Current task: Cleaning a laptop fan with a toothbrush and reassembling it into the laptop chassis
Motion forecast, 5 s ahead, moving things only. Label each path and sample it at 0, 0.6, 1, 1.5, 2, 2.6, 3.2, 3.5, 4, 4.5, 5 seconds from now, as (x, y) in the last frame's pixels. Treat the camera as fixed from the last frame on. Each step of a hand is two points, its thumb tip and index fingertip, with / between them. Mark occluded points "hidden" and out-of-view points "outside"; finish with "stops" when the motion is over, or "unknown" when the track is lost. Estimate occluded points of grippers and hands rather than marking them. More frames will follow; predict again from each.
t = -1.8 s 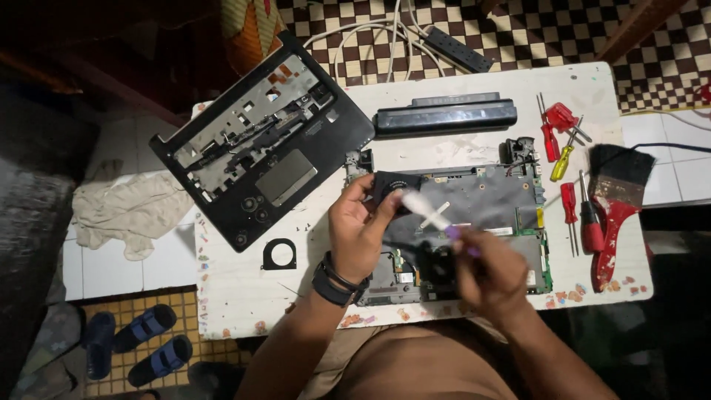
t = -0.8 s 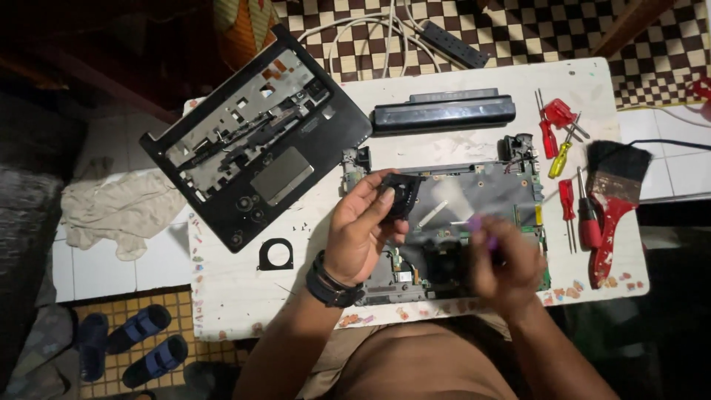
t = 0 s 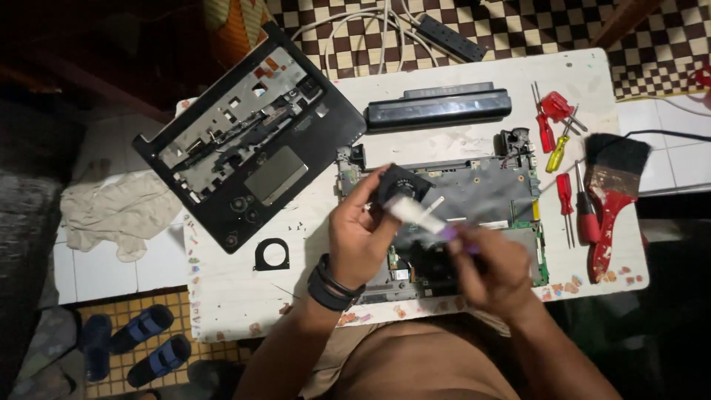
white and purple toothbrush: (447, 232) (447, 221) (468, 212) (481, 201) (488, 192) (464, 208) (457, 221) (443, 235) (454, 223) stops
black laptop cooling fan: (402, 190) (402, 203) (405, 199) (414, 195) (440, 203) (426, 208) (414, 202) (410, 203) (411, 196) (413, 201) (420, 207)
left hand: (403, 207)/(391, 167) (405, 207)/(406, 189) (404, 204)/(409, 185) (401, 202)/(411, 183) (423, 238)/(414, 182) (426, 238)/(422, 176) (397, 210)/(413, 170) (393, 208)/(415, 169) (393, 204)/(414, 174) (384, 205)/(405, 175) (401, 211)/(421, 180)
right hand: (455, 244)/(455, 237) (455, 233)/(452, 227) (475, 226)/(475, 220) (487, 213)/(484, 206) (465, 213)/(461, 220) (451, 228)/(443, 231) (464, 241)/(460, 216) (454, 259)/(447, 238) (457, 244)/(454, 224) (458, 250)/(452, 235) (462, 247)/(458, 224)

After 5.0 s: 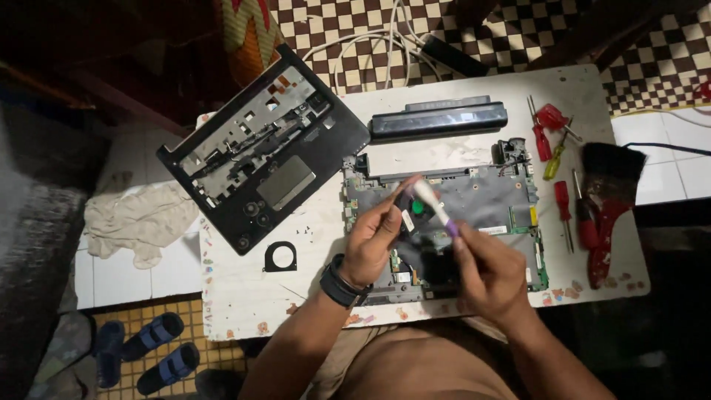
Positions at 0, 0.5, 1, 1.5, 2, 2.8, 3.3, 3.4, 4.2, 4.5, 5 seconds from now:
white and purple toothbrush: (451, 227) (451, 231) (452, 232) (450, 234) (440, 240) (449, 226) (440, 229) (447, 226) (459, 218) (445, 234) (464, 220)
black laptop cooling fan: (416, 207) (405, 199) (399, 195) (395, 192) (395, 184) (393, 191) (398, 202) stops
left hand: (398, 210)/(417, 182) (386, 200)/(407, 168) (375, 198)/(401, 166) (373, 194)/(395, 165) (375, 192)/(391, 164) (369, 190)/(394, 168) (375, 192)/(405, 177) (376, 191)/(405, 175) (381, 197)/(409, 175) (378, 194)/(413, 185) (387, 196)/(410, 182)
right hand: (458, 246)/(453, 224) (459, 247)/(451, 226) (453, 248)/(445, 231) (456, 250)/(446, 231) (444, 254)/(441, 234) (452, 242)/(444, 229) (443, 246)/(435, 236) (449, 246)/(441, 232) (460, 246)/(449, 228) (446, 254)/(438, 240) (467, 237)/(462, 224)

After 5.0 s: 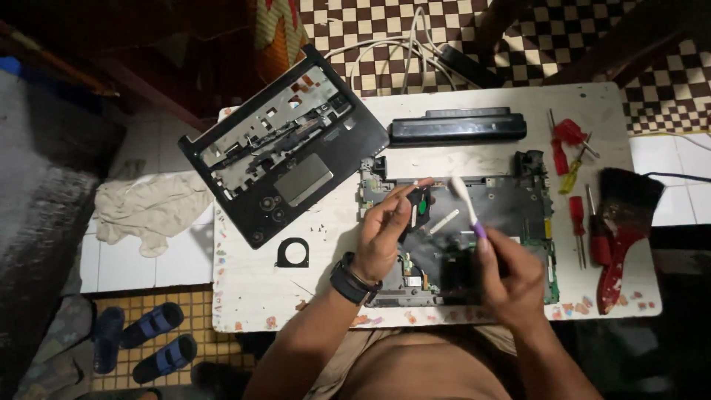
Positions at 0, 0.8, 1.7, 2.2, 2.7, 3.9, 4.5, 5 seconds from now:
white and purple toothbrush: (478, 228) (484, 239) (477, 236) (475, 238) (476, 241) (492, 243) (475, 235) (468, 245)
black laptop cooling fan: (420, 208) (429, 215) (426, 221) (425, 221) (426, 223) (425, 221) (427, 223) (431, 220)
left hand: (404, 200)/(427, 187) (447, 228)/(429, 188) (448, 227)/(414, 177) (446, 227)/(413, 176) (445, 230)/(418, 177) (443, 231)/(422, 179) stops
right hand: (479, 245)/(475, 232) (490, 255)/(483, 235) (488, 257)/(484, 235) (486, 261)/(480, 232) (489, 264)/(480, 237) (506, 258)/(500, 237) (484, 257)/(480, 234) (479, 262)/(476, 241)

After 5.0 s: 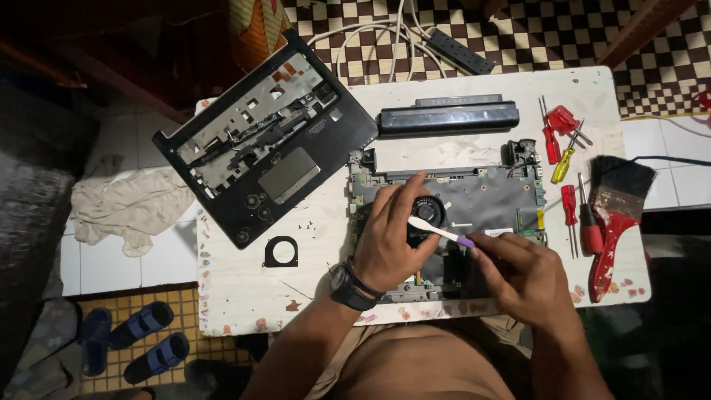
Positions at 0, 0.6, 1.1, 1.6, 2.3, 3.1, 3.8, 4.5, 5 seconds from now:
white and purple toothbrush: (463, 240) (473, 237) (468, 237) (467, 239) (488, 222) (470, 237) (502, 216) (490, 220) (552, 198)
right hand: (475, 258)/(471, 236) (486, 257)/(480, 235) (481, 254)/(476, 236) (479, 254)/(472, 232) (498, 240)/(494, 218) (483, 253)/(473, 236) (514, 233)/(510, 213) (498, 232)/(505, 248) (556, 221)/(563, 194)

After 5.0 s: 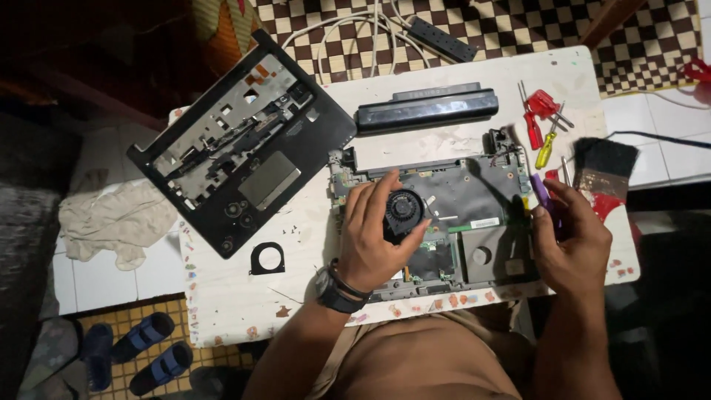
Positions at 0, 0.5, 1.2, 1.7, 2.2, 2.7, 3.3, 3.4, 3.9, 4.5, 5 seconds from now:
white and purple toothbrush: (538, 187) (548, 191) (554, 188) (541, 189) stops
black laptop cooling fan: (403, 212) (408, 215) (407, 217) (407, 217) (430, 242) (418, 234) (427, 214) (425, 215) (423, 217) (420, 219) (415, 190)
fan cover plate with round hole: (267, 259) (267, 259) (267, 259) (267, 259) (267, 259) (267, 259) (267, 259) (268, 257) (270, 262) (293, 248) (409, 190)
left hand: (426, 217)/(395, 173) (434, 222)/(411, 204) (434, 224)/(410, 207) (432, 224)/(406, 197) (456, 262)/(421, 210) (421, 267)/(376, 215) (283, 263)/(245, 264) (287, 262)/(246, 260) (285, 266)/(248, 262) (287, 253)/(281, 252) (396, 197)/(408, 193)
right hand: (541, 210)/(548, 182) (556, 216)/(563, 190) (558, 216)/(566, 191) (545, 217)/(554, 201) (434, 270)/(452, 214) (412, 261)/(430, 210) (416, 243)/(441, 191) (415, 244)/(439, 191) (416, 250)/(437, 193) (413, 252)/(432, 195) (441, 212)/(426, 167)

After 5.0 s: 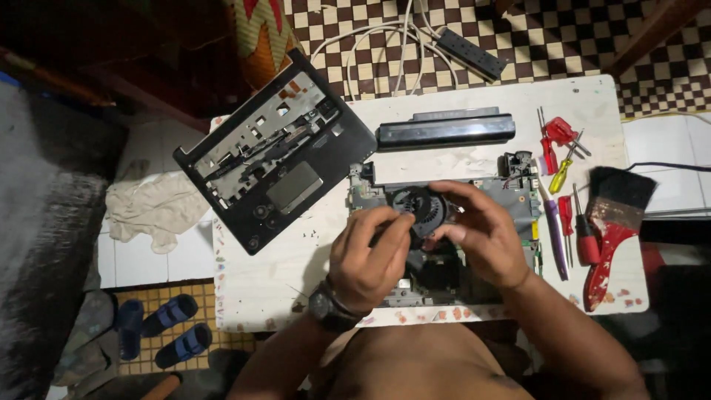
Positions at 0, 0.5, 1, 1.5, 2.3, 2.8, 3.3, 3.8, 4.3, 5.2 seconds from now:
black laptop cooling fan: (422, 210) (426, 180) (435, 170) (431, 173) (429, 174) (427, 178) (426, 179) (426, 180) stops
fan cover plate with round hole: (416, 211) (421, 178) (434, 171) (431, 174) (429, 175) (427, 179) (427, 179) stops
left hand: (402, 218)/(412, 216) (426, 210)/(432, 190) (438, 194)/(421, 146) (433, 199)/(417, 157) (434, 194)/(417, 156) (431, 196)/(421, 162) (433, 196)/(419, 164) (426, 199)/(416, 166) (414, 184)/(413, 173) (417, 191)/(414, 162)
right hand: (444, 232)/(434, 189) (444, 181)/(442, 157) (455, 174)/(451, 150) (456, 177)/(445, 153) (467, 176)/(444, 152) (459, 179)/(446, 154) (462, 176)/(444, 153) (443, 186)/(442, 153) (440, 190)/(438, 160) (443, 184)/(445, 153)

